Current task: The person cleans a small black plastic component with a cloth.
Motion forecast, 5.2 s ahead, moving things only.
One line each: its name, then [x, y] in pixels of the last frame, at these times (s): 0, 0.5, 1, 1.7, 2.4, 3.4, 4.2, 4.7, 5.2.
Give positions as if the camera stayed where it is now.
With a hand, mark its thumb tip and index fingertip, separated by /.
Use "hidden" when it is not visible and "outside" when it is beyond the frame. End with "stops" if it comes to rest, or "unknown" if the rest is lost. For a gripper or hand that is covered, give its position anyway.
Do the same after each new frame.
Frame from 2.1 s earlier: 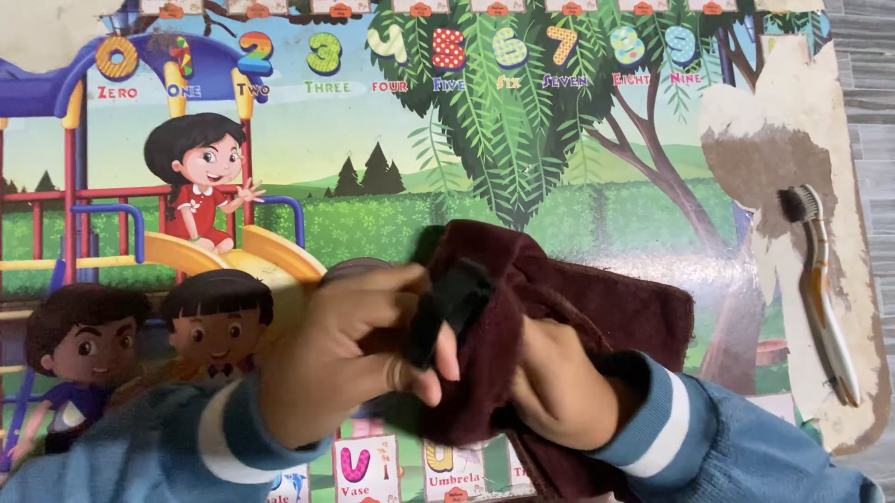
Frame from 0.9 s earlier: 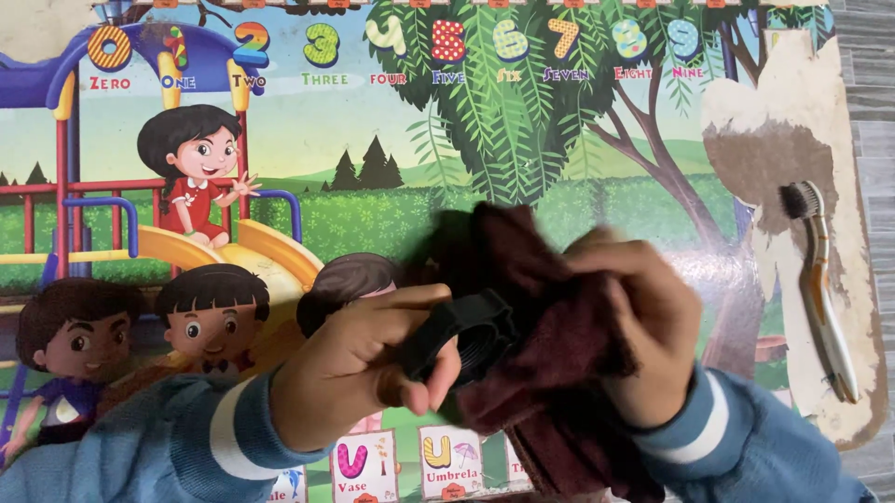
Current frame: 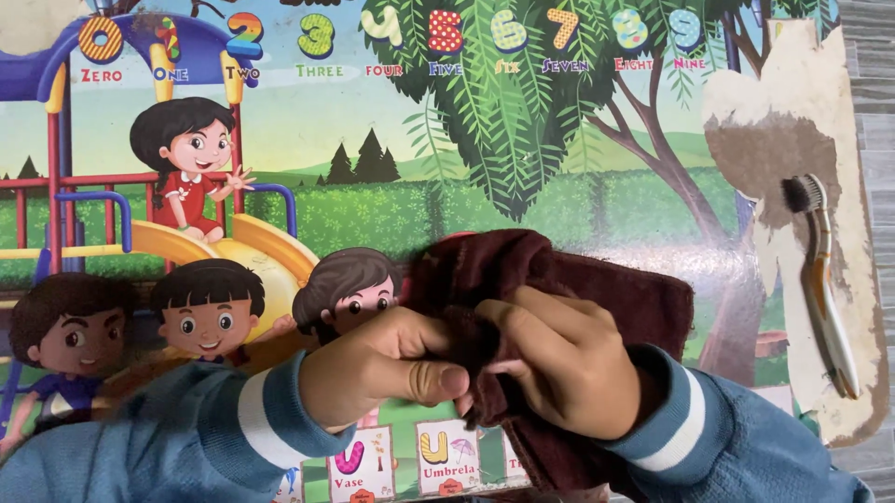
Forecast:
small black plastic component: [467, 346] [465, 359] [467, 364] [469, 371] [474, 357] [474, 402] [476, 384] [471, 393] [469, 368]
left hand: [461, 381]/[460, 406] [459, 391]/[445, 426] [457, 397]/[456, 410] [455, 394]/[426, 431] [468, 414]/[461, 410] [469, 461]/[467, 435] [463, 417]/[469, 410] [465, 449]/[486, 423] [469, 395]/[458, 415]
right hand: [482, 359]/[481, 310] [475, 385]/[497, 358] [493, 376]/[492, 315] [481, 379]/[492, 345] [500, 364]/[502, 315] [500, 405]/[507, 313] [504, 354]/[501, 311] [508, 356]/[475, 314] [499, 352]/[499, 298]

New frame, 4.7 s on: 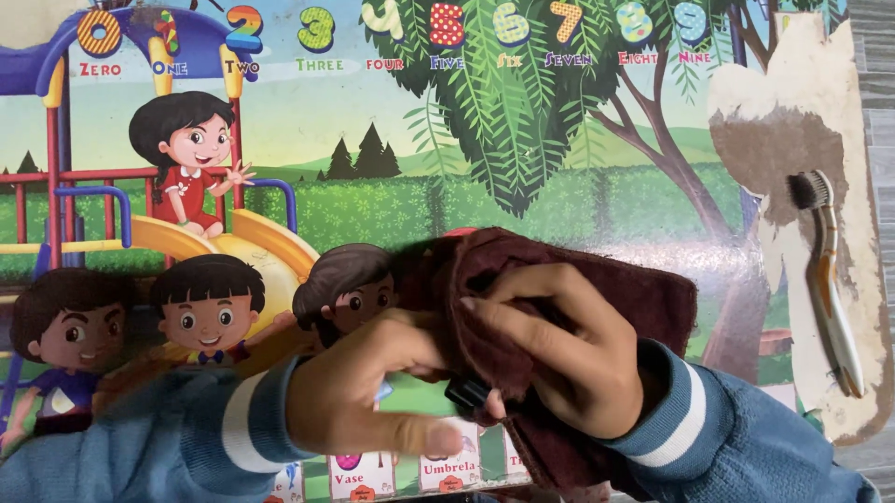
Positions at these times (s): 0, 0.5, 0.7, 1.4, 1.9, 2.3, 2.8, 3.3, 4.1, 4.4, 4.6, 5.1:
small black plastic component: [468, 391] [467, 366] [465, 374] [469, 371] [471, 368] [464, 349] [484, 371] [487, 396] [466, 359] [473, 355] [473, 338] [464, 364]
left hand: [462, 449]/[484, 422] [466, 393]/[456, 413] [464, 390]/[470, 399] [482, 417]/[492, 406] [476, 402]/[464, 416] [448, 387]/[447, 409] [470, 423]/[477, 422] [474, 461]/[475, 451] [453, 405]/[453, 408] [469, 411]/[465, 412] [459, 411]/[461, 408] [457, 383]/[471, 419]
right hand: [507, 354]/[473, 311] [497, 350]/[497, 295] [506, 344]/[492, 298] [494, 360]/[482, 307] [502, 359]/[495, 299] [492, 363]/[535, 343] [522, 346]/[506, 308] [537, 381]/[526, 336] [513, 347]/[494, 318] [514, 341]/[509, 297] [504, 342]/[515, 320] [496, 360]/[500, 330]

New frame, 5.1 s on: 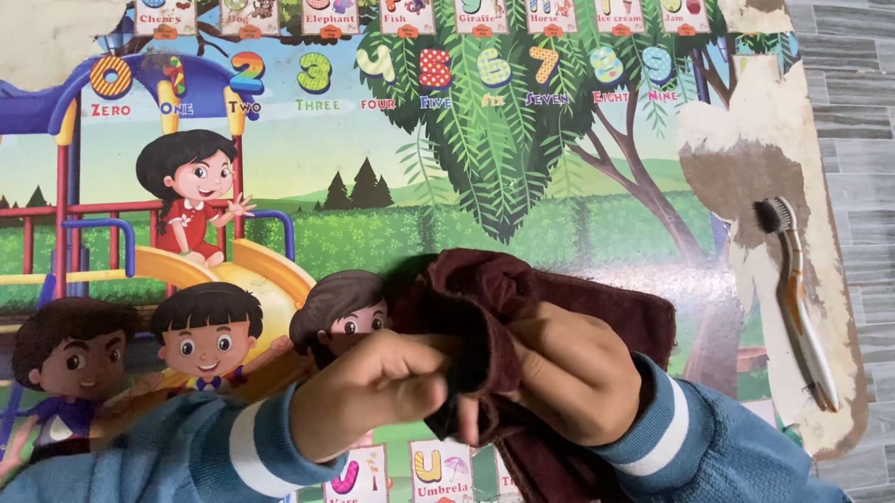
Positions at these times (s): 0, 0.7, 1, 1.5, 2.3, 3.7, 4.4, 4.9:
small black plastic component: [456, 380] [459, 369] [456, 370] [477, 345] [460, 354] hidden hidden hidden
left hand: [450, 396]/[464, 435] [454, 418]/[463, 416] [458, 415]/[463, 416] [435, 395]/[453, 349] [456, 412]/[465, 311] [441, 393]/[450, 361] [434, 410]/[458, 353] [437, 415]/[442, 371]
right hand: [485, 375]/[488, 347] [492, 370]/[489, 324] [498, 362]/[486, 317] [573, 315]/[560, 274] [499, 356]/[511, 317] [464, 372]/[468, 321] [485, 363]/[492, 351] [487, 369]/[492, 353]

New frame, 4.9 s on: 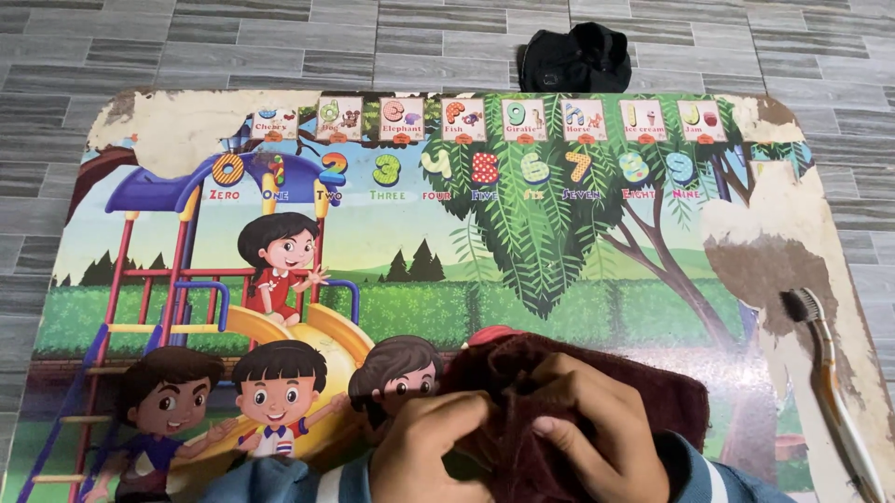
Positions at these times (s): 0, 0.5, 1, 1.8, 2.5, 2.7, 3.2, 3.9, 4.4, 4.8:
small black plastic component: hidden hidden hidden hidden [496, 417] [492, 418] [491, 425] [499, 421] [506, 417] [521, 412]
left hand: [481, 482]/[487, 437] [478, 477]/[486, 432] [476, 476]/[486, 424] [476, 469]/[495, 418] [486, 464]/[501, 389] [493, 464]/[493, 384] [498, 470]/[494, 414] [477, 469]/[517, 412] [489, 460]/[497, 388] [505, 436]/[516, 401]
right hand: [529, 435]/[533, 421] [521, 452]/[527, 413] [521, 456]/[527, 412] [533, 441]/[535, 406] [552, 437]/[517, 371] [531, 489]/[516, 363] outside/[520, 383] [558, 416]/[537, 398] [539, 491]/[519, 374] [520, 474]/[536, 390]

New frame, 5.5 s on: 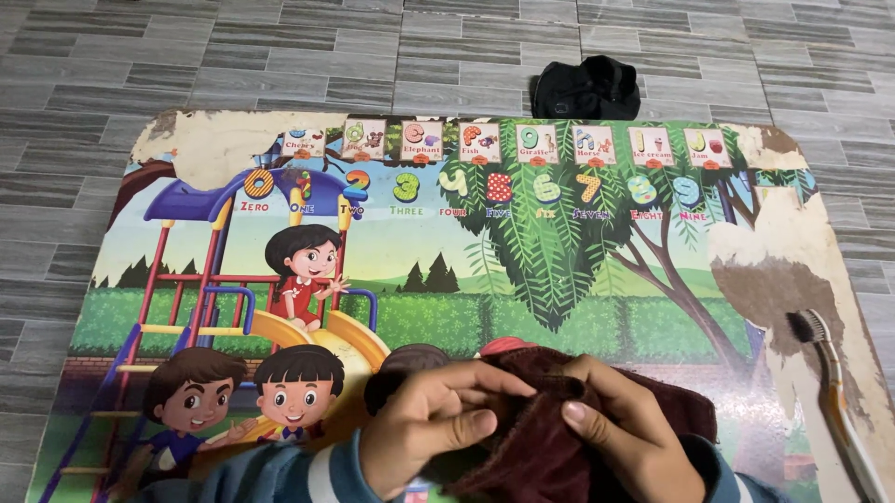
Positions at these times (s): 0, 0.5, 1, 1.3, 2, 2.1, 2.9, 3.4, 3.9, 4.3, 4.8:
small black plastic component: [516, 421] [508, 424] [512, 423] [515, 423] hidden hidden hidden [504, 470] [499, 423] [517, 463] [507, 463]
left hand: [495, 428]/[524, 395] [500, 447]/[508, 391] [504, 428]/[529, 409] [494, 444]/[512, 392] [503, 445]/[526, 424] [507, 452]/[526, 410] [508, 441]/[518, 426] outside/[524, 462] [498, 444]/[523, 417] [524, 486]/[534, 452] [512, 478]/[520, 446]
right hand: [568, 414]/[552, 404] [521, 489]/[529, 386] [554, 428]/[568, 420] [558, 448]/[536, 392] [544, 454]/[568, 425] [554, 431]/[553, 412] [553, 448]/[562, 437] [542, 501]/[567, 465] [556, 435]/[586, 412] outside/[585, 449] outside/[574, 453]

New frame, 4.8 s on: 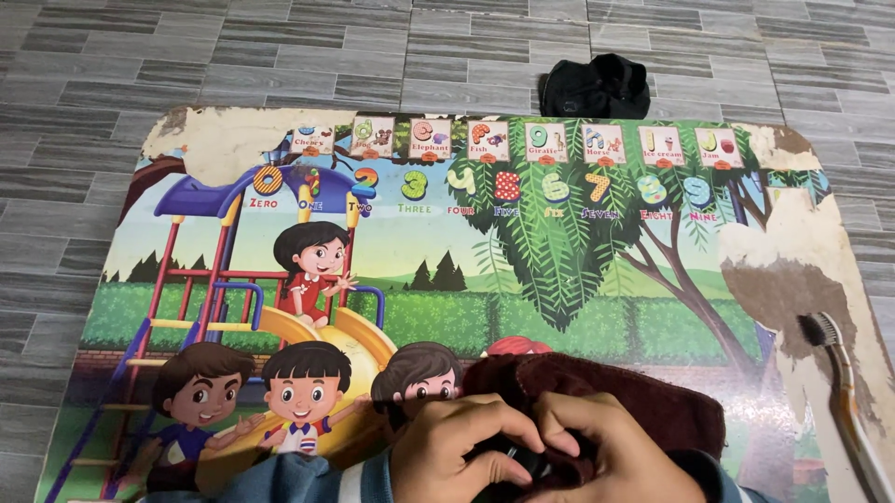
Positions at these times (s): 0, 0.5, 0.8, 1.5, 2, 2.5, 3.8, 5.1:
small black plastic component: [515, 461] [512, 461] [517, 463] [517, 464] [513, 466] [518, 460] [510, 412] [502, 438]
left hand: [520, 476]/[528, 444] [516, 475]/[526, 445] [526, 480]/[526, 449] [529, 480]/[526, 455] [529, 482]/[521, 455] [519, 471]/[511, 447] [501, 423]/[495, 403] [510, 463]/[509, 431]
right hand: [529, 502]/[583, 452] [536, 491]/[595, 454] [546, 502]/[578, 457] [541, 502]/[579, 457] outside/[567, 461] [552, 494]/[579, 457] [537, 480]/[583, 440] [546, 480]/[586, 435]

